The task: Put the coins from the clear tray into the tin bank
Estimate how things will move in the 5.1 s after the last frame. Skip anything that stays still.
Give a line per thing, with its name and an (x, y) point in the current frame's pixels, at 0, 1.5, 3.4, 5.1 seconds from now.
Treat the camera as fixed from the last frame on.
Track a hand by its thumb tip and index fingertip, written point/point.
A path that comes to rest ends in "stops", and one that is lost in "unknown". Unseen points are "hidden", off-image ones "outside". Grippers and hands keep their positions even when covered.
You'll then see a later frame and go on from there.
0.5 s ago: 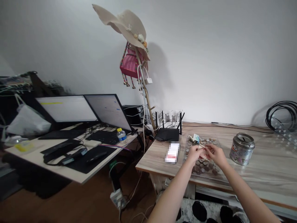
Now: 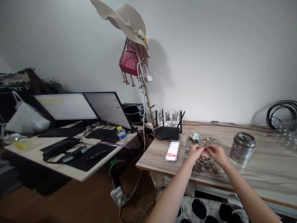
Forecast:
folded brownish banknote: (205, 150) (208, 147) hidden (245, 133)
left hand: (205, 147)/(205, 149) (206, 148)/(204, 147) (207, 149)/(206, 148) (246, 138)/(244, 127)

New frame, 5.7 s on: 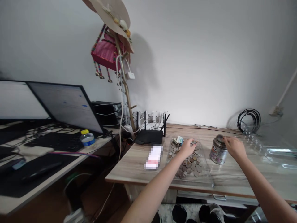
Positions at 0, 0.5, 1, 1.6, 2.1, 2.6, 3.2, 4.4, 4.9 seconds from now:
green banknote: (175, 142) (175, 142) (173, 143) (182, 145) (184, 153) (183, 151) (184, 149) (221, 137) (221, 137)
left hand: (195, 144)/(195, 140) (186, 159)/(187, 157) (185, 162)/(186, 155) (178, 146)/(179, 146) (181, 146)/(183, 148) (180, 148)/(180, 149) (185, 151)/(185, 152) (221, 152)/(224, 141) (221, 152)/(223, 141)
right hand: (223, 140)/(223, 142) (211, 143)/(209, 138) (174, 146)/(175, 143) (186, 147)/(185, 144) (187, 149)/(186, 148) (186, 150)/(184, 148) (186, 151)/(184, 150) (224, 139)/(222, 137) (219, 127)/(220, 126)

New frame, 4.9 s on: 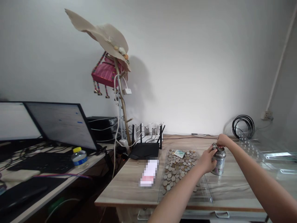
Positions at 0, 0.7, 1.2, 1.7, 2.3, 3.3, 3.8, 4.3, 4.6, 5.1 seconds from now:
left hand: (217, 162)/(218, 150) (217, 161)/(218, 150) (216, 161)/(216, 150) (186, 156)/(186, 151) (184, 169)/(181, 163) (178, 165)/(178, 157) (174, 157)/(176, 157) (180, 163)/(178, 160) (176, 154)/(177, 154) (178, 154)/(177, 153)
right hand: (214, 136)/(215, 135) (214, 148)/(217, 149) (214, 144)/(218, 144) (219, 148)/(220, 149) (191, 151)/(190, 148) (182, 161)/(179, 160) (184, 156)/(181, 154) (185, 157)/(182, 153) (180, 155)/(179, 152) (181, 155)/(179, 153)

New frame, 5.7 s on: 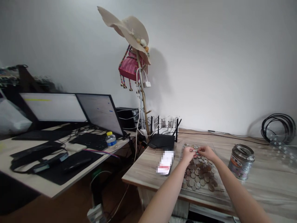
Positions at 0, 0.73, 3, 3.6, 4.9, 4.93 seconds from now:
blue-green banknote: (196, 151) (244, 148) hidden hidden hidden hidden
handful of coins: hidden hidden (203, 180) (200, 183) (197, 170) (196, 170)
left hand: (197, 151)/(196, 150) (197, 154)/(199, 154) (201, 189)/(201, 181) (199, 188)/(198, 181) (196, 165)/(196, 163) (196, 165)/(196, 163)
right hand: (197, 152)/(197, 153) (249, 148)/(248, 149) (209, 187)/(202, 177) (215, 194)/(207, 193) (200, 164)/(198, 163) (200, 164)/(198, 164)

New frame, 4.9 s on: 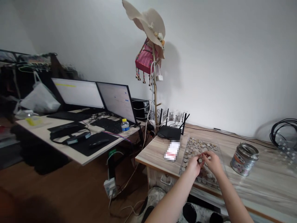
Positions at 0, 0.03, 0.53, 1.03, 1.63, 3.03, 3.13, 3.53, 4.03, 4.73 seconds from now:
handful of coins: (200, 160) (200, 161) (203, 163) (196, 159) (197, 161) (202, 163) (203, 164) (202, 163) (205, 159) (201, 144)
small round coin: hidden hidden hidden hidden hidden (205, 155) (205, 155) (245, 145) hidden hidden
left hand: (200, 156)/(201, 155) (201, 156)/(201, 155) (204, 156)/(205, 157) (195, 156)/(195, 154) (196, 151)/(199, 153) (205, 155)/(207, 159) (205, 156)/(207, 158) (203, 159)/(204, 157) (209, 155)/(209, 151) (204, 142)/(207, 140)
right hand: (204, 155)/(203, 155) (204, 156)/(202, 155) (203, 158)/(202, 160) (202, 170)/(201, 166) (202, 170)/(201, 167) (207, 157)/(205, 155) (205, 158)/(203, 156) (247, 148)/(246, 145) (216, 152)/(214, 152) (225, 135)/(224, 133)

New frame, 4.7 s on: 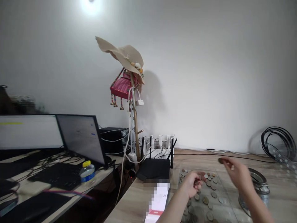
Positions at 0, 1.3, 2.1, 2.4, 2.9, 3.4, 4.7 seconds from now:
small round coin: hidden hidden hidden (203, 182) (249, 172) (250, 171) hidden
left hand: (201, 179)/(204, 174) (204, 184)/(207, 179) (197, 169)/(203, 176) (200, 171)/(207, 178) (195, 170)/(201, 172) (195, 170)/(201, 171) (204, 207)/(200, 200)
right hand: (224, 164)/(222, 161) (222, 171)/(219, 170) (205, 181)/(200, 180) (206, 184)/(202, 181) (252, 173)/(252, 174) (252, 174)/(253, 174) (251, 175)/(255, 170)

